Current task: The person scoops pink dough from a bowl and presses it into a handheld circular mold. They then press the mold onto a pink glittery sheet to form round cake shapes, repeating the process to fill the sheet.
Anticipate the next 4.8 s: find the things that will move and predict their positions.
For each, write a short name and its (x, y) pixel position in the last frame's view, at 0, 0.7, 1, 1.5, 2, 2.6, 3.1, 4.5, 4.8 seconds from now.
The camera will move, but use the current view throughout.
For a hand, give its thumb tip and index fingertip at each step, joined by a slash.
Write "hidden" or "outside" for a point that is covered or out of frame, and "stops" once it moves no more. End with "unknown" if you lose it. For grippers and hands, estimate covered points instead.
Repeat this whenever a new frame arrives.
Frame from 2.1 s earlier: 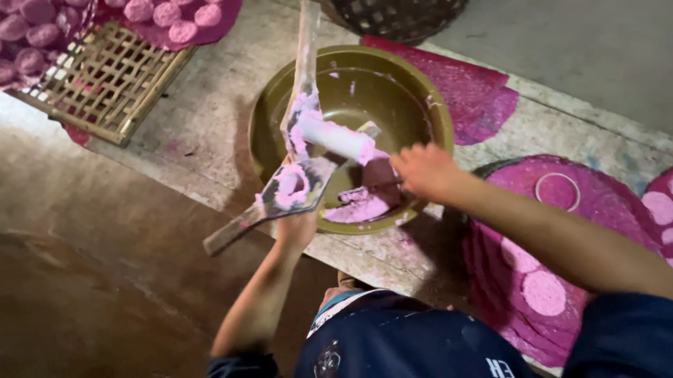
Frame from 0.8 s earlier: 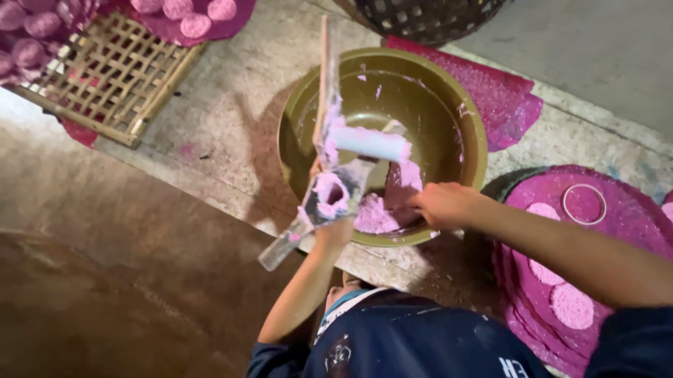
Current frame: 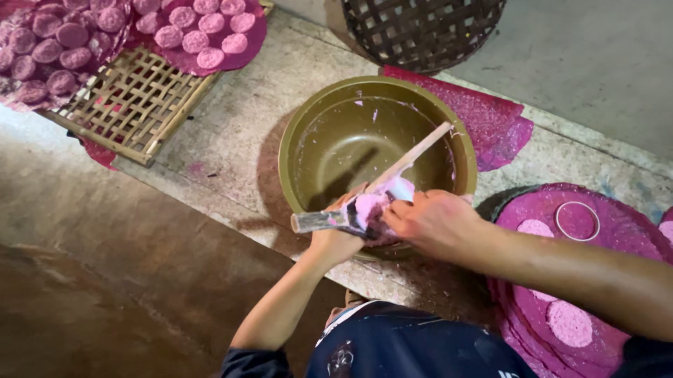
wooden dough press: (368, 205) (341, 193) (369, 195) (360, 182) (354, 182) (329, 163) (338, 152) (621, 334) (648, 301)
wooden spatula: (381, 213) (392, 208) (381, 209) (380, 191) (376, 193) (367, 178) (381, 186) (437, 199) (437, 199)
pink dough: (369, 208) (382, 222) stops
left hand: (376, 210)/(376, 187) (354, 198)/(353, 207) (373, 204)/(380, 180) (373, 196)/(370, 167) (362, 187)/(354, 155) (335, 167)/(324, 139) (350, 168)/(328, 131) (587, 363)/(596, 350) (575, 272)/(604, 261)
right hand: (404, 219)/(387, 208) (455, 213)/(437, 198) (406, 216)/(405, 205) (420, 202)/(411, 188) (418, 207)/(414, 194) (390, 198)/(376, 168) (400, 203)/(389, 183) outside outside/(623, 335)

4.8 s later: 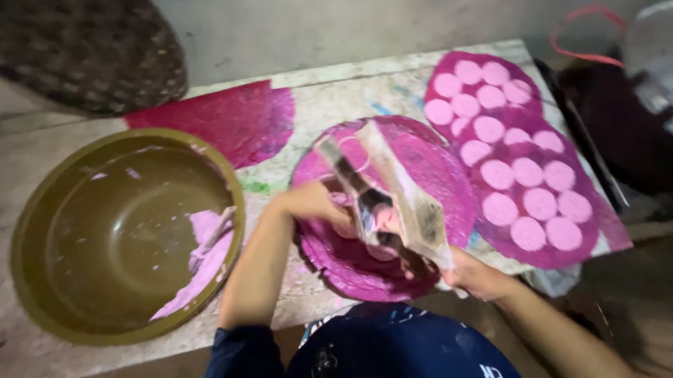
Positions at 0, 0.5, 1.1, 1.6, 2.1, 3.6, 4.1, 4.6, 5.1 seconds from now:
wooden dough press: (397, 210) (459, 188) (427, 178) (405, 196) (368, 213) (344, 208) (338, 195) (388, 188) (432, 176)
white ring mold: (351, 153) (351, 153) (351, 153) (334, 224) (321, 226) (321, 226) (321, 226) (331, 222) (329, 193)
round pink glittery sheet: (383, 202) (371, 199) (378, 188) stops
left hand: (342, 225)/(357, 197) (285, 191)/(286, 176) (341, 244)/(312, 195) (342, 226)/(310, 184) (281, 187)/(286, 168) (267, 173)/(276, 172) (259, 165)/(270, 162) (340, 250)/(319, 191) (341, 216)/(316, 165)
right hand: (441, 275)/(410, 242) (468, 256)/(444, 219) (442, 244)/(414, 210) (432, 244)/(405, 226) (416, 214)/(413, 239) (376, 208)/(387, 244) (367, 201)/(379, 223) (425, 213)/(389, 206) (465, 210)/(430, 203)

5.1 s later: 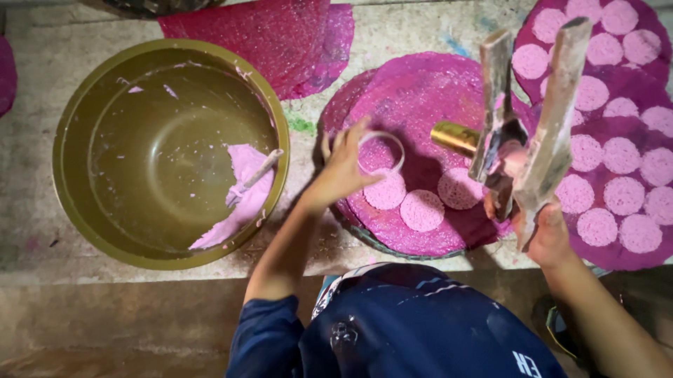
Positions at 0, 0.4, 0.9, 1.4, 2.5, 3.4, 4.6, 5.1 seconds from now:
wooden dough press: (520, 155) (480, 148) (379, 125) (386, 122) (372, 116) (555, 142) outside (126, 371)
wooden spatula: (256, 175) (256, 175) (256, 175) (256, 175) (256, 175) (256, 175) (256, 175) (246, 192)
white ring mold: (380, 153) (373, 148) (364, 151) (364, 151) (364, 151) (408, 141) (422, 184) (422, 184)
left hand: (387, 179)/(367, 115) (375, 138)/(354, 100) (267, 75)/(298, 86) (290, 77)/(310, 94) (285, 65)/(303, 80) (419, 163)/(396, 108) (254, 360)/(270, 343) outside
right hand: (559, 210)/(505, 187) (504, 182)/(470, 196) (414, 130)/(429, 163) (413, 128)/(425, 137) (404, 120)/(411, 130) (575, 198)/(523, 181) outside (210, 236)/(168, 268)

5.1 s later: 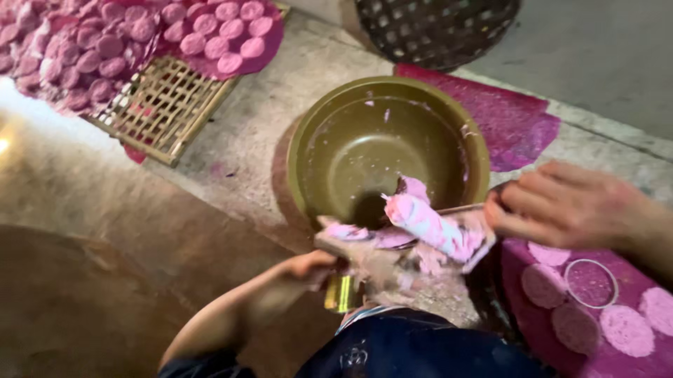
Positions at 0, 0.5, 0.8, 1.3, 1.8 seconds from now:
wooden dough press: (394, 247) (312, 177) (306, 196) (306, 193) (306, 167)
wooden spatula: (412, 197) (399, 204) (405, 209) (384, 241) (418, 211)
pink dough: (405, 215) (405, 215) (405, 215) (405, 215) (374, 203)
left hand: (347, 270)/(375, 263) (336, 182)/(320, 158) (331, 184)/(313, 159) (329, 185)/(310, 165) (325, 155)/(302, 136)
right hand: (510, 191)/(482, 194) (417, 204)/(410, 193) (415, 203)/(413, 203) (397, 238)/(376, 232) (423, 212)/(398, 193)

